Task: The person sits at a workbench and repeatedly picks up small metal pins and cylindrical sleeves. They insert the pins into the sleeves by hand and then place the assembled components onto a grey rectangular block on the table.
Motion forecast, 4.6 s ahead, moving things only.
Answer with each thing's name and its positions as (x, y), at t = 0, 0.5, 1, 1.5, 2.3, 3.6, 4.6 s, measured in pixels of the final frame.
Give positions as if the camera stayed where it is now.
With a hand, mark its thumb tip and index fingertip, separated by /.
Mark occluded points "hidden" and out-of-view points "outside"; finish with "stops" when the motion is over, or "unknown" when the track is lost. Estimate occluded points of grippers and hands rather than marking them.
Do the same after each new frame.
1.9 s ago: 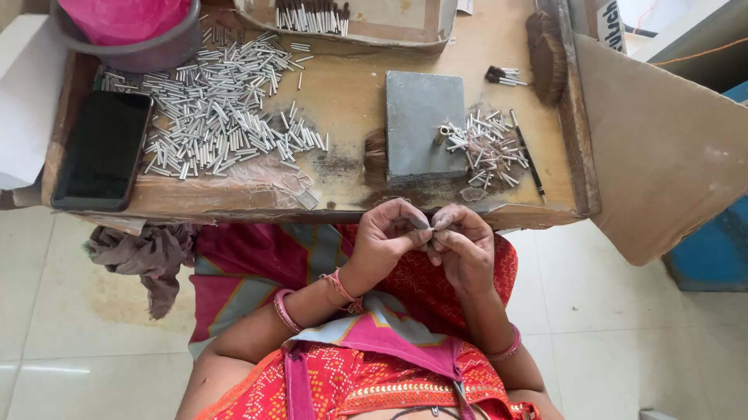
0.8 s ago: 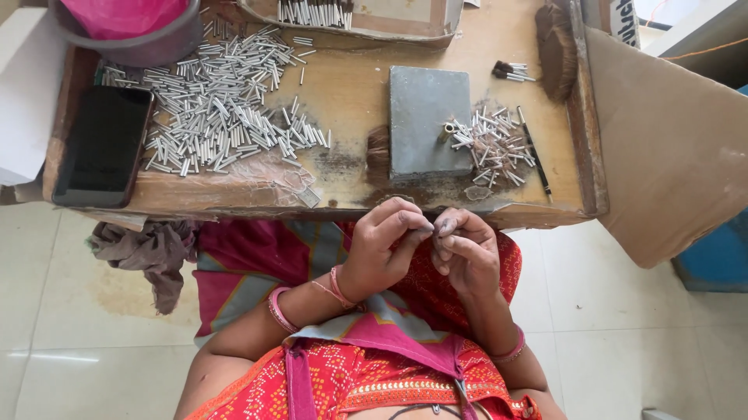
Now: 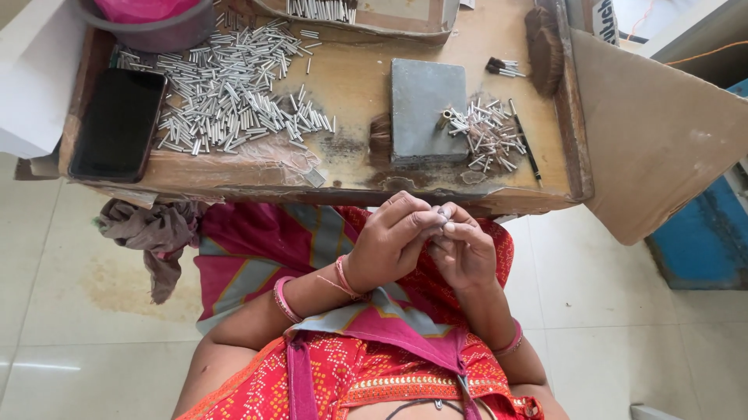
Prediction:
left hand: (432, 228)/(438, 217) (433, 233)/(445, 209) (430, 229)/(442, 208) (422, 218)/(433, 205) (428, 223)/(442, 202) (416, 222)/(424, 204) (426, 236)/(431, 216)
right hand: (453, 223)/(446, 217) (447, 226)/(444, 219) (444, 224)/(439, 216) (441, 220)/(438, 215) (443, 220)/(435, 213) (434, 222)/(428, 216) (444, 244)/(434, 243)

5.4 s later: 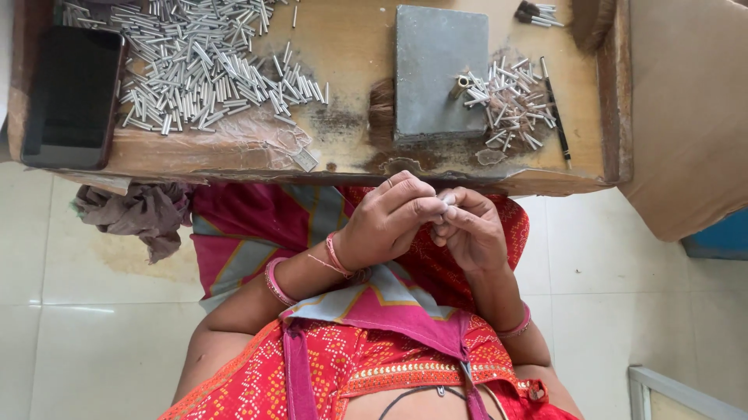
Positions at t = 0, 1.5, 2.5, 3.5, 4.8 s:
left hand: (432, 215)/(441, 204) (376, 125)/(372, 109) (483, 138)/(466, 84) (450, 111)/(438, 96) (458, 128)/(451, 92)
right hand: (454, 206)/(447, 203) (389, 121)/(387, 107) (480, 148)/(480, 143) (463, 95)/(455, 84) (506, 86)/(507, 85)

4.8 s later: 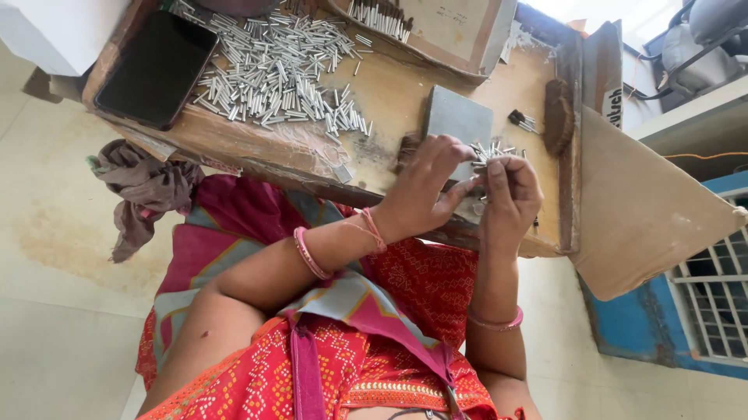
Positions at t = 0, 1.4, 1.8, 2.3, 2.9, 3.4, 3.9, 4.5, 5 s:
left hand: (468, 182)/(470, 156) (434, 205)/(456, 198) (462, 235)/(480, 220) (461, 244)/(473, 237) (460, 245)/(454, 237) (453, 241)/(448, 235) (465, 242)/(453, 246) (466, 249)/(455, 245) (468, 251)/(457, 242)
right hand: (497, 165)/(498, 165) (464, 221)/(468, 218) (474, 228)/(470, 227) (488, 251)/(488, 243) (475, 244)/(478, 241) (474, 250)/(495, 222) (475, 248)/(486, 241) (472, 248)/(483, 247) (470, 252)/(481, 248)

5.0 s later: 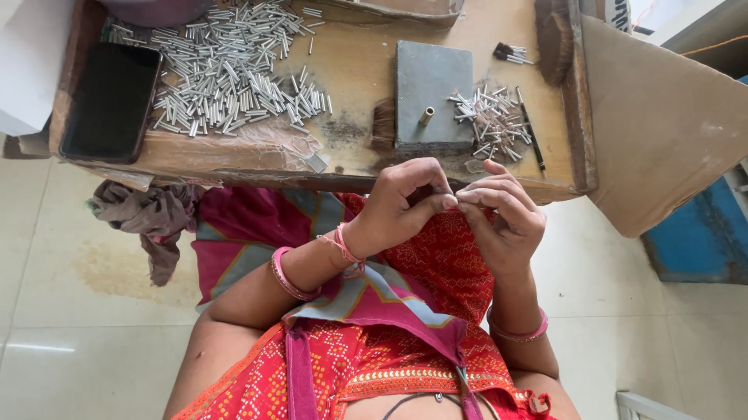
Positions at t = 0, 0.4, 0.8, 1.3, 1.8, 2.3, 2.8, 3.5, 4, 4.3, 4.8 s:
small silver sleeve: (453, 198) (455, 200) (449, 209) (433, 196) hidden hidden hidden hidden hidden hidden hidden
small bundle of brown bristles: (383, 123) (383, 123) (383, 123) (383, 123) (375, 123) (373, 127) (371, 132) (373, 123) (373, 130) (378, 118) (377, 115)
left hand: (452, 200)/(438, 193) (451, 200)/(435, 206) (452, 212)/(432, 209) (430, 215)/(422, 204) (384, 159)/(377, 96) (385, 76)/(396, 70) (356, 138)/(367, 113) (369, 132)/(370, 115) (373, 137)/(369, 124) (375, 130)/(372, 125) (369, 136)/(372, 126)
right hand: (456, 200)/(466, 195) (455, 204)/(466, 199) (453, 217)/(463, 211) (431, 207)/(434, 197) (516, 106)/(521, 101) (390, 140)/(385, 131) (380, 137)/(380, 123) (381, 133)/(381, 122) (411, 146)/(412, 144) (400, 165)/(401, 154) (399, 174)/(401, 168)

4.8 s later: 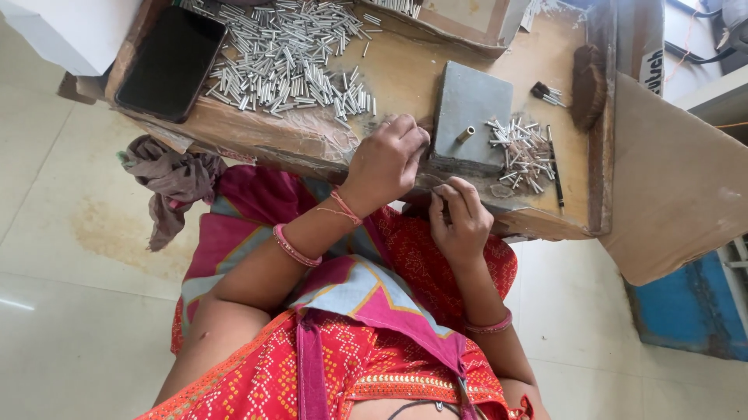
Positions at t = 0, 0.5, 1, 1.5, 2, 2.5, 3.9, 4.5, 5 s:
left hand: (417, 153)/(422, 144) (441, 227)/(456, 214) (445, 228)/(445, 220) (441, 228)/(445, 220) (443, 219)/(445, 211) (447, 216)/(448, 207) (427, 177)/(429, 167) (359, 125)/(372, 112) (361, 133)/(380, 118)
right hand: (437, 193)/(441, 188) (460, 222)/(456, 219) (457, 230)/(450, 228) (453, 232)/(444, 231) (456, 229)/(443, 229) (449, 231)/(439, 228) (494, 192)/(494, 189) (499, 185)/(498, 182) (500, 188)/(500, 184)

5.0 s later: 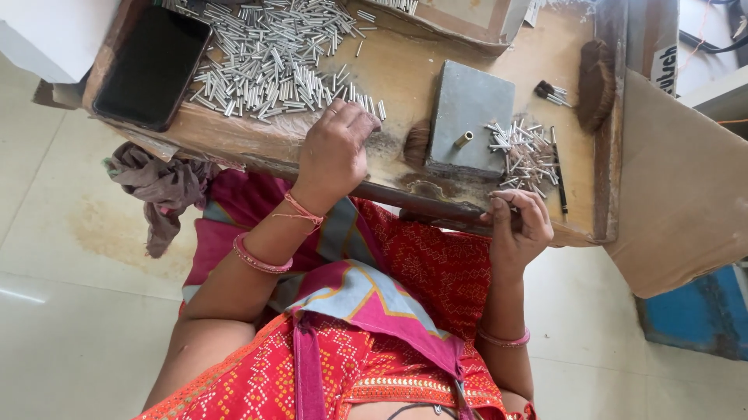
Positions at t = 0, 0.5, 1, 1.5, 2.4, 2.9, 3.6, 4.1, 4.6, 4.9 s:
small silver sleeve: hidden hidden hidden hidden hidden (461, 196) (462, 209) (456, 210) stops
left hand: (356, 140)/(376, 125) (357, 139)/(374, 122) (364, 139)/(379, 121) (373, 133)/(374, 124) (399, 167)/(411, 150) (441, 205)/(460, 194) (450, 209)/(452, 204) (451, 215)/(441, 208) stops
right hand: (500, 196)/(500, 192) (500, 199)/(499, 196) (496, 195)/(498, 194) (497, 192)/(499, 190) (479, 187)/(481, 185) (468, 203)/(463, 199) (480, 220)/(480, 214) (466, 215)/(468, 212) (475, 221)/(474, 216) (468, 220)/(468, 216)

